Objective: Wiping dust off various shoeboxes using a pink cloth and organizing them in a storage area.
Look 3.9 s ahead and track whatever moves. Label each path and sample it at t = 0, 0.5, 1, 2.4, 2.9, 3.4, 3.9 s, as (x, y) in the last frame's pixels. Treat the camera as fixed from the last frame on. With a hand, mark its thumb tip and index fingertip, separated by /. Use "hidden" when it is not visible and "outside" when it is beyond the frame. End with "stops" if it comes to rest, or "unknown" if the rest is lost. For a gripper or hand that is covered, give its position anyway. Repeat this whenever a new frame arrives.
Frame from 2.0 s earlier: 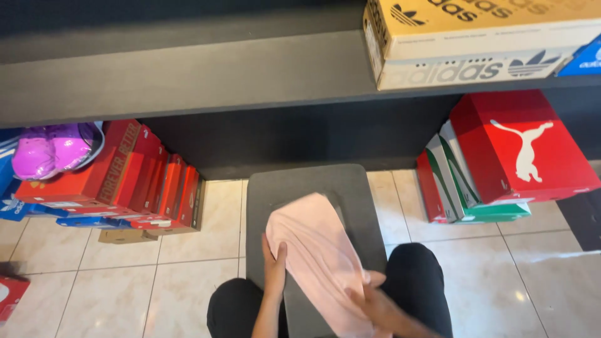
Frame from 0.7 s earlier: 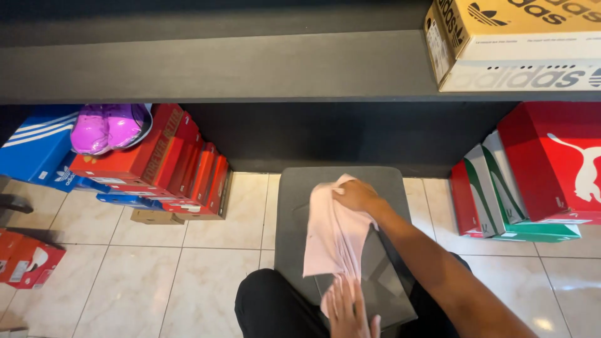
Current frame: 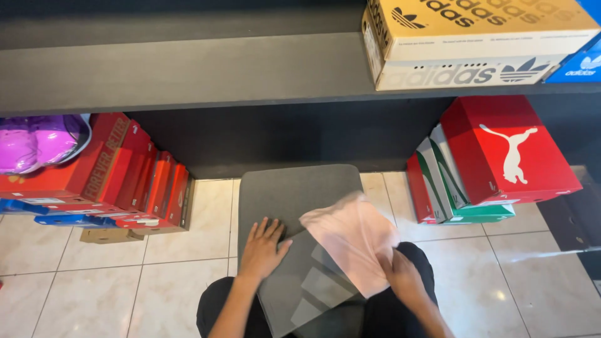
pink cloth: (355, 239) (337, 207) (342, 242) (314, 231) (332, 255) (299, 233) (327, 263)
dark gray Adidas shoebox: (305, 277) (319, 246) (311, 244) (321, 247) (302, 271) (327, 272) (318, 252)
left hand: (291, 242)/(284, 226) (309, 241)/(297, 213) (306, 250)/(299, 225) (306, 258)/(293, 235) (310, 224)/(320, 206) (302, 277)/(278, 260) (296, 235)/(287, 214)
right hand: (379, 254)/(385, 263) (331, 194)/(345, 188) (366, 237)/(377, 223) (317, 195)/(337, 208) (345, 289)/(352, 291) (306, 200)/(314, 190) (343, 281)/(358, 258)

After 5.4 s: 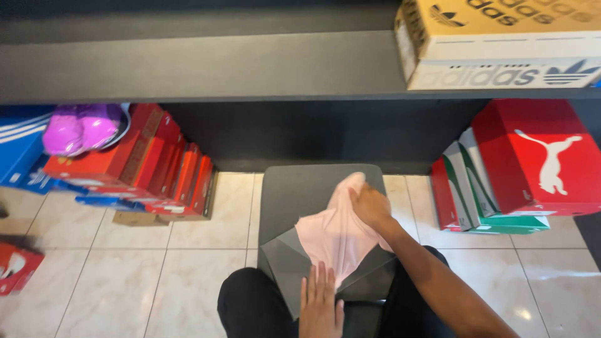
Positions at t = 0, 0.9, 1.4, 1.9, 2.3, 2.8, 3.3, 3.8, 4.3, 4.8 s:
pink cloth: (338, 235) (372, 244) (359, 233) (365, 297) (401, 318) (438, 264) (390, 252) (343, 245) (302, 267) (317, 283)
dark gray Adidas shoebox: (329, 258) (319, 260) (327, 237) (316, 230) (323, 220) (319, 241) (311, 239) (313, 234) (312, 239) (318, 237)
left hand: (343, 300)/(331, 268) (300, 270)/(288, 243) (301, 250)/(287, 234) (289, 254)/(281, 243) (349, 239)/(347, 204) (293, 326)/(301, 312) (244, 296)/(235, 276) (248, 294)/(247, 275) (241, 305)/(244, 274) (259, 298)/(252, 272)
right hand: (351, 187)/(363, 193) (360, 228)/(365, 205) (355, 209)/(354, 200) (365, 281)/(367, 276) (439, 307)/(407, 304) (471, 259)/(455, 260) (348, 268)/(350, 236) (286, 265)/(286, 232) (245, 293)/(249, 259) (278, 335)/(268, 310)

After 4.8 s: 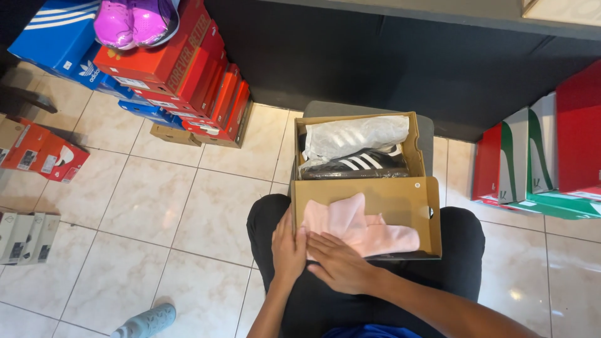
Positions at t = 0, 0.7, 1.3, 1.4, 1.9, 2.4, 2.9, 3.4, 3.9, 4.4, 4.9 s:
pink cloth: (355, 228) (418, 197) (327, 201) (326, 208) (410, 226) (409, 238) (345, 213) (377, 252) outside (432, 185) (390, 122)
dark gray Adidas shoebox: (364, 185) (360, 183) (365, 182) (365, 180) (362, 183) (367, 186) (367, 181) (365, 182) (392, 185) (378, 153) (378, 153)
left hand: (295, 230)/(291, 205) (300, 228)/(292, 207) (292, 230)/(289, 206) (292, 231)/(288, 207) (302, 230)/(293, 206) (302, 236)/(294, 211) (299, 231)/(295, 208) (312, 238)/(300, 214) (346, 257)/(380, 255) (302, 174)/(302, 160) (353, 276)/(351, 256)
right hand: (309, 266)/(301, 243) (391, 217)/(398, 188) (292, 214)/(293, 186) (293, 227)/(292, 198) (380, 244)/(382, 241) (460, 195)/(448, 158) (336, 218)/(334, 190) (378, 239)/(375, 243) (555, 228)/(581, 227) (448, 209)/(440, 201) (362, 136)/(360, 115)

